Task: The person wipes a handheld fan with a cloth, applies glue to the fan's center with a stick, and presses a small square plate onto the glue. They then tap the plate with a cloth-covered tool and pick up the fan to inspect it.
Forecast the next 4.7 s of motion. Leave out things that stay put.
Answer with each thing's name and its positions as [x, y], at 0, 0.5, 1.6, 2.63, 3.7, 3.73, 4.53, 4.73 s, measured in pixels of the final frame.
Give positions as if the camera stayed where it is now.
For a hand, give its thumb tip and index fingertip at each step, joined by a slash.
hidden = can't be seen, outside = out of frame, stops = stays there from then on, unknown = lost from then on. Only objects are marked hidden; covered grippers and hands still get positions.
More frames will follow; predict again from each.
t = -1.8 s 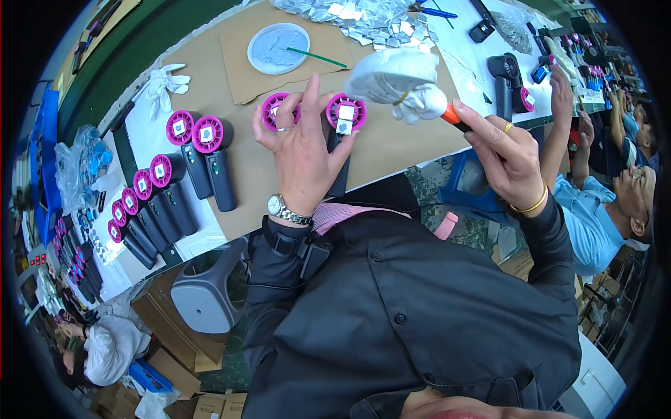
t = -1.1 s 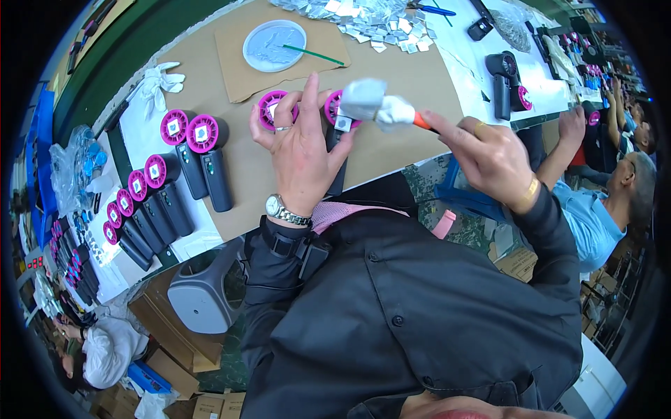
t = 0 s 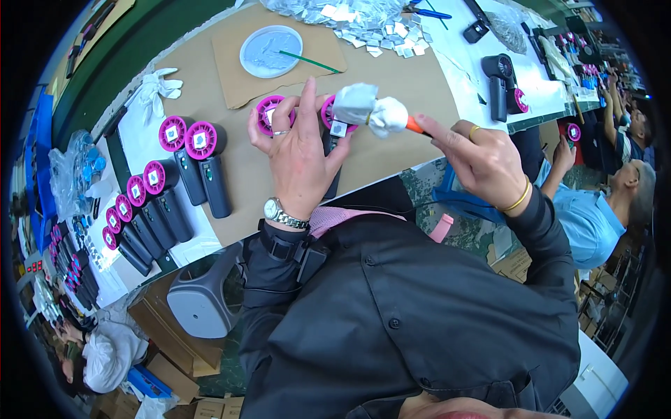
cloth-wrapped hammer with orange and black handle: [412, 124] [442, 125] [494, 132] [466, 163] [486, 159] [491, 158] [481, 114] [482, 111]
black handheld fan with pink grille: [332, 140] [331, 139] [361, 139] [363, 123] [363, 120] [362, 120] [367, 144] [373, 142]
small white square plate: [339, 129] [339, 129] [373, 137] [379, 129] [379, 128] [379, 128] [380, 149] [387, 146]
left hand: [345, 132]/[312, 75] [345, 132]/[311, 74] [359, 156]/[366, 91] [351, 132]/[360, 85] [349, 135]/[356, 88] [348, 136]/[355, 88] [352, 144]/[392, 112] [359, 142]/[402, 112]
right hand: [452, 144]/[423, 116] [467, 146]/[448, 115] [498, 153]/[496, 124] [485, 178]/[470, 155] [493, 177]/[484, 151] [497, 174]/[490, 148] [481, 140]/[486, 112] [480, 139]/[486, 111]

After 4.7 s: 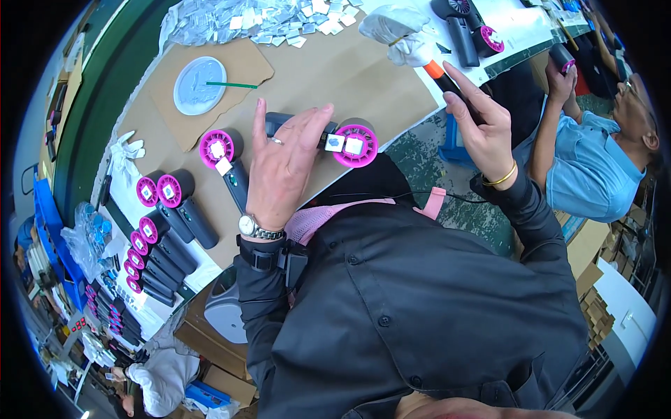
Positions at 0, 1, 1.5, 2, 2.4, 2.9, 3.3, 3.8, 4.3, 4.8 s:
cloth-wrapped hammer with orange and black handle: [433, 69] outside outside stops
black handheld fan with pink grille: [327, 138] [291, 137] [290, 141] [291, 140] [291, 137] [293, 136] [292, 135] [288, 138] [287, 140] [287, 144]
small white square plate: [334, 142] [283, 128] [280, 132] [278, 127] [282, 109] [288, 105] [279, 115] [278, 114] [276, 117] [276, 121]
left hand: [310, 144]/[332, 104] [302, 143]/[250, 121] [271, 149]/[262, 146] [271, 144]/[264, 144] [267, 148]/[261, 148] [230, 162]/[224, 163] [286, 132]/[270, 131] [290, 123]/[266, 124] [282, 129]/[265, 124] [275, 135]/[263, 118]
right hand: [448, 99]/[446, 65] outside [314, 129]/[306, 120] [300, 131]/[292, 125] [293, 104]/[292, 93] [295, 101]/[299, 90] [296, 117]/[292, 107] [303, 114]/[286, 92] [299, 94]/[283, 74] [300, 120]/[286, 95]

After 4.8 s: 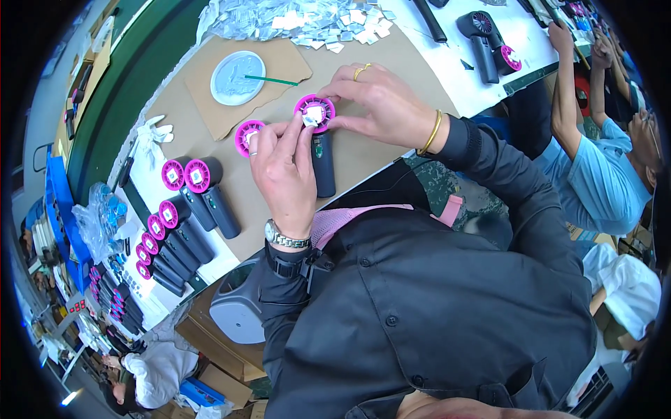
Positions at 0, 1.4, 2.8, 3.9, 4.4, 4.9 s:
thin green glue stick: [270, 80] [270, 80] [271, 68] [277, 53] [267, 40] [355, 95]
left hand: [310, 132]/[300, 114] [301, 120]/[299, 112] [307, 133]/[305, 123] [312, 144]/[311, 133] [312, 143]/[312, 132] [306, 146]/[306, 134]
right hand: [335, 121]/[323, 95] [332, 119]/[315, 95] [278, 71]/[281, 61] [283, 47]/[289, 42] [298, 31]/[296, 38] [393, 93]/[389, 87]

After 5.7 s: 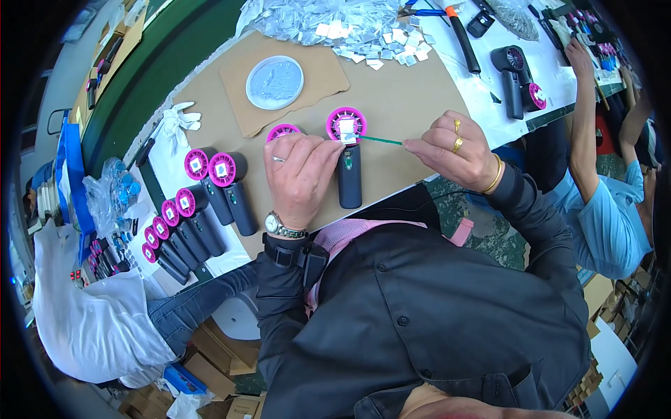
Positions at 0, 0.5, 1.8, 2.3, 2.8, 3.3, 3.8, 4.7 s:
black handheld fan with pink grille: [282, 134] [282, 134] [282, 134] [282, 134] [282, 134] [282, 134] [282, 134] [293, 169]
thin green glue stick: [386, 141] [349, 88] [314, 79] stops
small white square plate: [348, 138] [346, 138] [346, 124] stops
left hand: [334, 152]/[334, 143] [335, 152]/[335, 144] [338, 129]/[336, 124] [339, 139]/[339, 125] [341, 138]/[341, 122] [341, 140]/[340, 122] [319, 145]/[316, 122] [296, 166]/[262, 123]
right hand: [422, 148]/[413, 141] [384, 90]/[380, 83] [365, 128]/[360, 121] [362, 130]/[360, 115] [362, 133]/[358, 117] [362, 133]/[361, 119] [365, 132]/[365, 114] [329, 80]/[330, 65]

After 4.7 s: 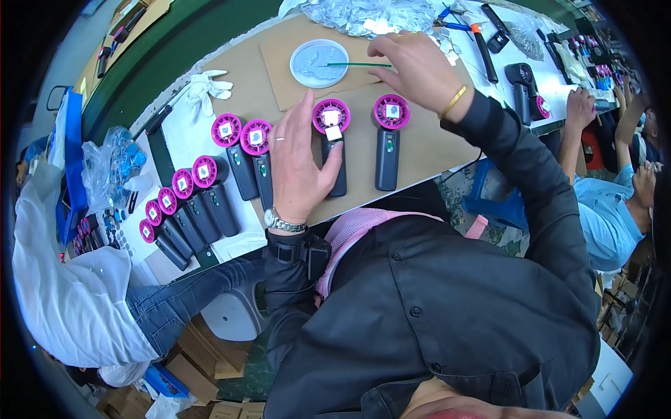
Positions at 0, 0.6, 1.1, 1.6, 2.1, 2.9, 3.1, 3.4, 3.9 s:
thin green glue stick: [359, 65] [346, 51] [342, 56] [350, 54] [355, 45] [359, 55] [363, 56] [340, 66] [354, 54]
left hand: [333, 144]/[313, 93] [344, 142]/[320, 90] [340, 142]/[318, 91] [338, 144]/[312, 102] [330, 148]/[326, 142] [327, 151]/[326, 145] [324, 152]/[322, 146] stops
right hand: [373, 69]/[376, 56] [361, 51]/[363, 46] [356, 56]/[354, 50] [365, 56]/[364, 58] [382, 48]/[371, 48] [377, 51]/[373, 52] [374, 53]/[377, 51] [356, 61]/[358, 62] [369, 53]/[364, 57]

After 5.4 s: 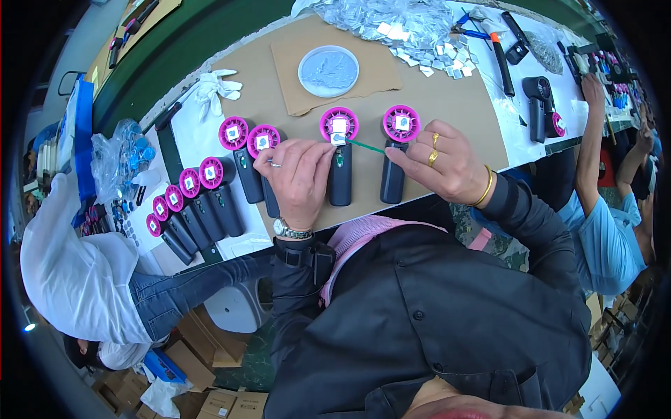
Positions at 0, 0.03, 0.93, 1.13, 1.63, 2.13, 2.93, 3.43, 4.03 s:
thin green glue stick: [372, 148] [372, 148] [365, 66] [362, 75] [362, 75] [362, 75] [362, 75] [373, 73] [372, 56]
small white square plate: [338, 138] [338, 138] [337, 138] [338, 136] [334, 126] stops
left hand: [329, 152]/[328, 145] [329, 151]/[327, 145] [328, 149]/[327, 142] [327, 146]/[324, 140] [335, 142]/[318, 113] [343, 144]/[307, 100] [342, 143]/[310, 104] [345, 144]/[317, 115] [343, 146]/[318, 119]
right hand: [411, 162]/[394, 151] [412, 163]/[394, 151] [383, 76]/[374, 64] [368, 114]/[366, 97] [351, 130]/[346, 117] [345, 127]/[348, 113] [346, 146]/[347, 131] [388, 75]/[397, 63] [386, 57]/[389, 54]

